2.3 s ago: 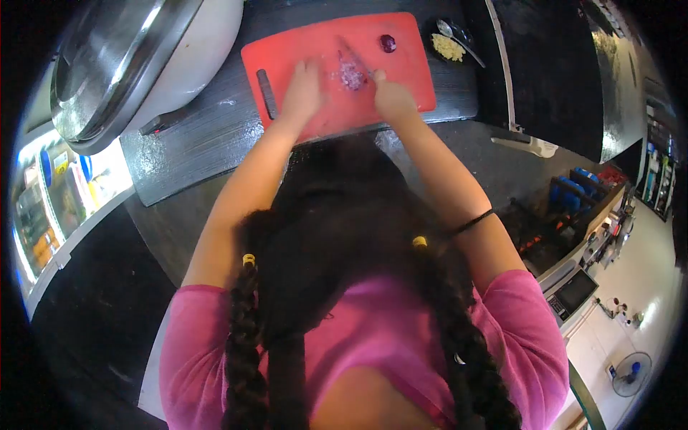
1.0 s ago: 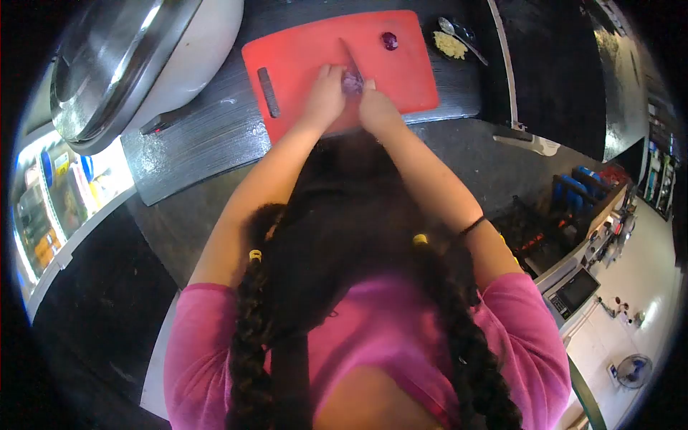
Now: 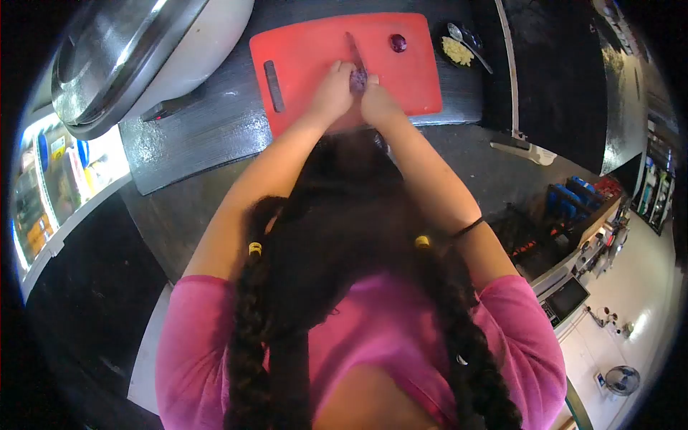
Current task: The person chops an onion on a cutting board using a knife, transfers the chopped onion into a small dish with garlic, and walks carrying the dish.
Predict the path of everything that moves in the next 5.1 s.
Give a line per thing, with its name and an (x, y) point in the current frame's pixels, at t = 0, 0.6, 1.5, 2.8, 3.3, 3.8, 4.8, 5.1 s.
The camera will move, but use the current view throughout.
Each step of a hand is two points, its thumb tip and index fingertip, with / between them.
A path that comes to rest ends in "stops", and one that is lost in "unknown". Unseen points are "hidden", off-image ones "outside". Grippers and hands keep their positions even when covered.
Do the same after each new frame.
kitchen knife: (360, 64) (358, 67) (356, 74) (354, 66) (350, 70) (349, 69) (345, 79) (347, 79)
left hand: (355, 88)/(353, 67) (350, 87)/(350, 68) (346, 86)/(348, 73) (341, 82)/(342, 70) (342, 81)/(343, 75) (339, 77)/(339, 74) (338, 78)/(336, 75) (335, 80)/(335, 78)
right hand: (370, 91)/(372, 86) (363, 93)/(369, 89) (362, 95)/(365, 91) (358, 92)/(364, 88) (356, 98)/(364, 87) (354, 93)/(360, 82) (351, 101)/(356, 89) (352, 104)/(358, 96)

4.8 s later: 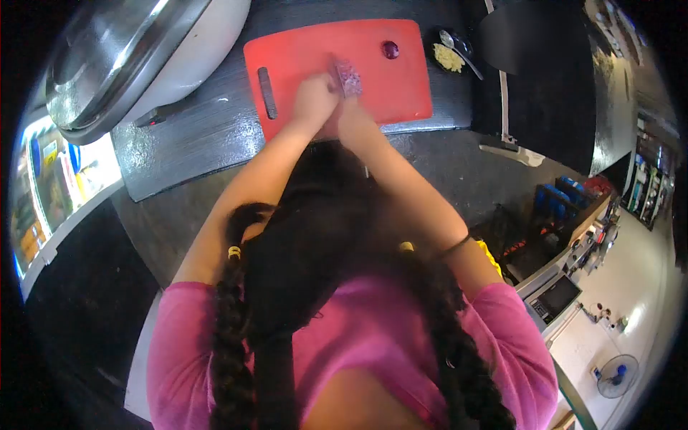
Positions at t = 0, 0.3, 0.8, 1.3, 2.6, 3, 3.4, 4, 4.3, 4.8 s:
kitchen knife: (340, 86) (341, 86) (384, 79) (380, 72) (407, 110) (423, 99) (406, 99) (423, 112) (428, 118) (417, 121)
chopped red onion pile: (349, 80) (349, 80) (349, 80) (354, 82) (374, 84) (367, 86) (368, 79) (373, 84) (365, 84) (357, 86)
left hand: (333, 85)/(331, 82) (330, 87)/(330, 85) (313, 74)/(319, 57) (350, 78)/(355, 70) (385, 103)/(387, 79) (361, 89)/(354, 62) (422, 116)/(427, 90) (388, 105)/(391, 78) (377, 99)/(378, 75) (351, 93)/(348, 85)
right hand: (346, 109)/(351, 97) (347, 112)/(352, 103) (392, 100)/(391, 98) (390, 89)/(390, 86) (417, 123)/(398, 110) (443, 118)/(438, 103) (426, 111)/(433, 101) (434, 130)/(445, 120) (447, 138)/(453, 127) (433, 138)/(437, 132)

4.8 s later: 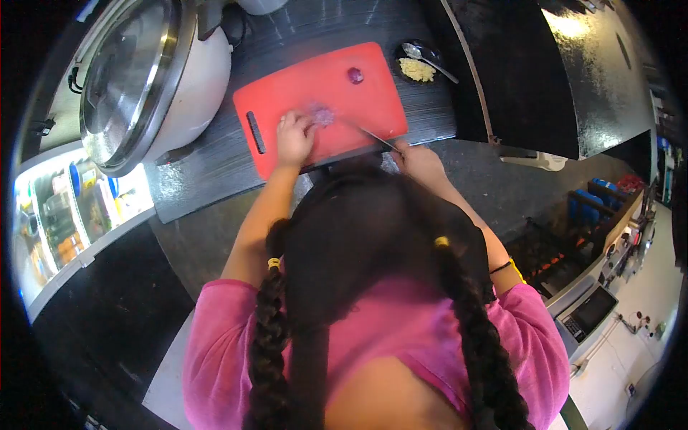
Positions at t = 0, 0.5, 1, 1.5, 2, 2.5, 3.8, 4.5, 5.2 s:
kitchen knife: (377, 139) (371, 133) (370, 141) (362, 134) (364, 123) (378, 121) (386, 138) (386, 139) (379, 147)
red onion half: (355, 75) (355, 75) (355, 75) (355, 75) (355, 75) (355, 75) (365, 114) stops
left hand: (314, 124)/(311, 117) (313, 115)/(310, 112) (328, 110)/(324, 106) (302, 79)/(300, 78) (321, 108)/(314, 87) (306, 91)/(300, 74) (374, 116)/(372, 106) stops
right hand: (395, 153)/(401, 146) (386, 151)/(394, 144) (386, 157)/(392, 151) (379, 148)/(378, 136) (380, 139)/(379, 129) (394, 136)/(395, 128) (393, 149)/(394, 159) (392, 150)/(392, 160) (385, 159)/(385, 169)

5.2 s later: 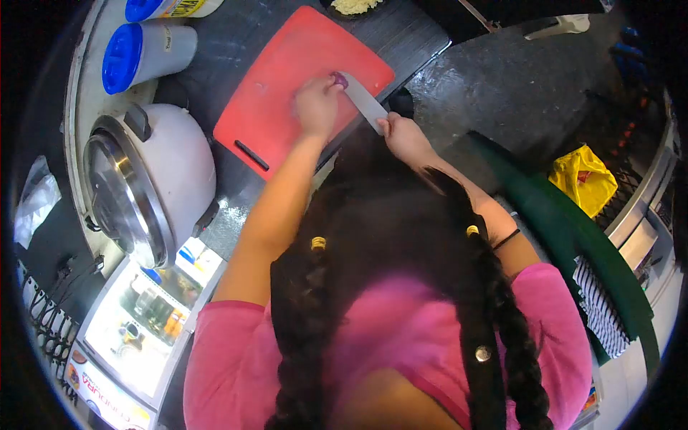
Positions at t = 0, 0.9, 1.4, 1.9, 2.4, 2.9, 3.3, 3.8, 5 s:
kitchen knife: (369, 106) (371, 112) (369, 110) (378, 103) (373, 101) (367, 101) (363, 107) (352, 100) (360, 71)
red onion half: (339, 82) (341, 84) (340, 85) (341, 87) (342, 87) (340, 85) (338, 85) (333, 83) (332, 68)
left hand: (338, 82)/(331, 76) (348, 86)/(337, 80) (344, 88)/(336, 82) (340, 86)/(335, 85) (340, 85)/(336, 85) (340, 87)/(337, 87) (338, 87)/(335, 88) (336, 86)/(326, 83) (326, 73)/(320, 60)
right hand: (381, 116)/(390, 124) (378, 116)/(386, 121) (380, 118)/(389, 125) (388, 111)/(399, 119) (385, 111)/(393, 120) (377, 110)/(385, 116) (373, 116)/(383, 123) (358, 104)/(372, 105) (390, 89)/(387, 77)

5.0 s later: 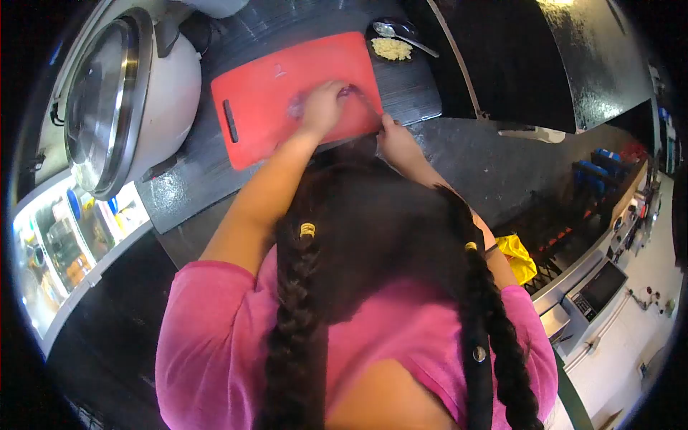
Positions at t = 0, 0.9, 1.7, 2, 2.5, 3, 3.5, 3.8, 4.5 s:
kitchen knife: (369, 105) (365, 102) (363, 105) (358, 104) (354, 104) stops
left hand: (342, 93)/(344, 81) (342, 94)/(340, 84) (343, 95)/(339, 86) (342, 96)/(337, 86) (340, 97)/(334, 88) stops
right hand: (384, 129)/(386, 120) (391, 125)/(387, 117) (383, 127)/(384, 120) (377, 125)/(379, 120) (370, 122)/(371, 119) (370, 124)/(370, 121) (370, 126)/(371, 122) (369, 121)/(370, 118) (365, 122)/(368, 116)

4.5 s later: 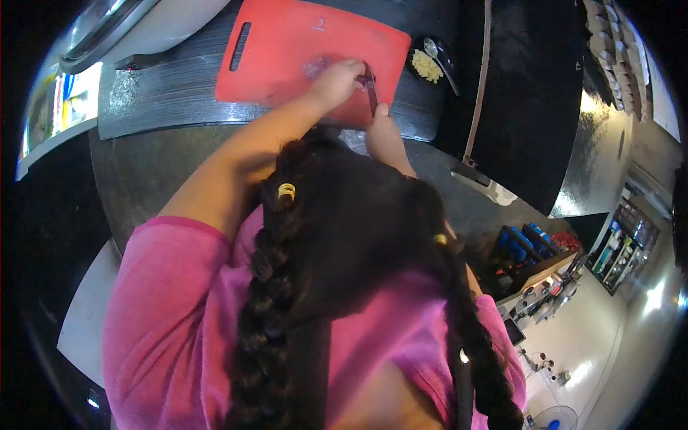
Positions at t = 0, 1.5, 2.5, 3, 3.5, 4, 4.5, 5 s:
kitchen knife: (372, 95) (368, 95) (363, 87) (364, 90) (381, 95) (393, 100) (381, 84) (376, 75)
left hand: (360, 82)/(363, 70) (354, 82)/(358, 72) (355, 80)/(357, 73) (354, 79)/(356, 74) (354, 74)/(356, 69) (365, 86)/(383, 79) (368, 83)/(370, 69) (369, 81)/(366, 68)
right hand: (375, 118)/(379, 113) (375, 118)/(375, 117) (368, 106)/(369, 107) (374, 110)/(372, 110) (385, 122)/(389, 116) (391, 120)/(396, 113) (391, 104)/(388, 100) (387, 99)/(386, 94)

